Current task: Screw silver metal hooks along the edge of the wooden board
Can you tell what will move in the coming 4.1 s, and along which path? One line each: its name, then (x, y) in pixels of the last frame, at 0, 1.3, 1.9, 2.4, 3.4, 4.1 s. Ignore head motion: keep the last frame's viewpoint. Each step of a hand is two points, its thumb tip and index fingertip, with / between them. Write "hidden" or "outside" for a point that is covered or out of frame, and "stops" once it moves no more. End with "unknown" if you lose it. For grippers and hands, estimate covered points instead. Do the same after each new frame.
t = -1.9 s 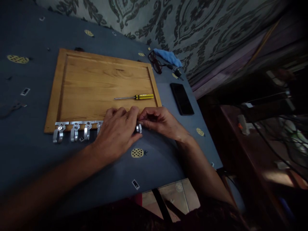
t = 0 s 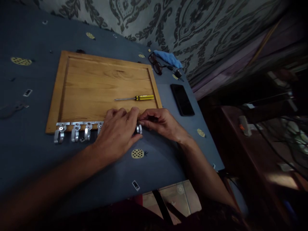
right hand: (137, 122)/(140, 124) (139, 123)/(140, 123) (140, 123)/(134, 127) (139, 123)/(137, 126) (139, 125)/(135, 125) (148, 103)/(142, 97)

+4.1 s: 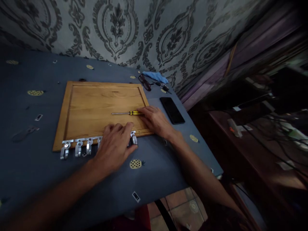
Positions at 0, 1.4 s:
yellow and black screwdriver: (131, 113) (151, 122)
right hand: (141, 116)/(135, 111) (155, 118)/(156, 120)

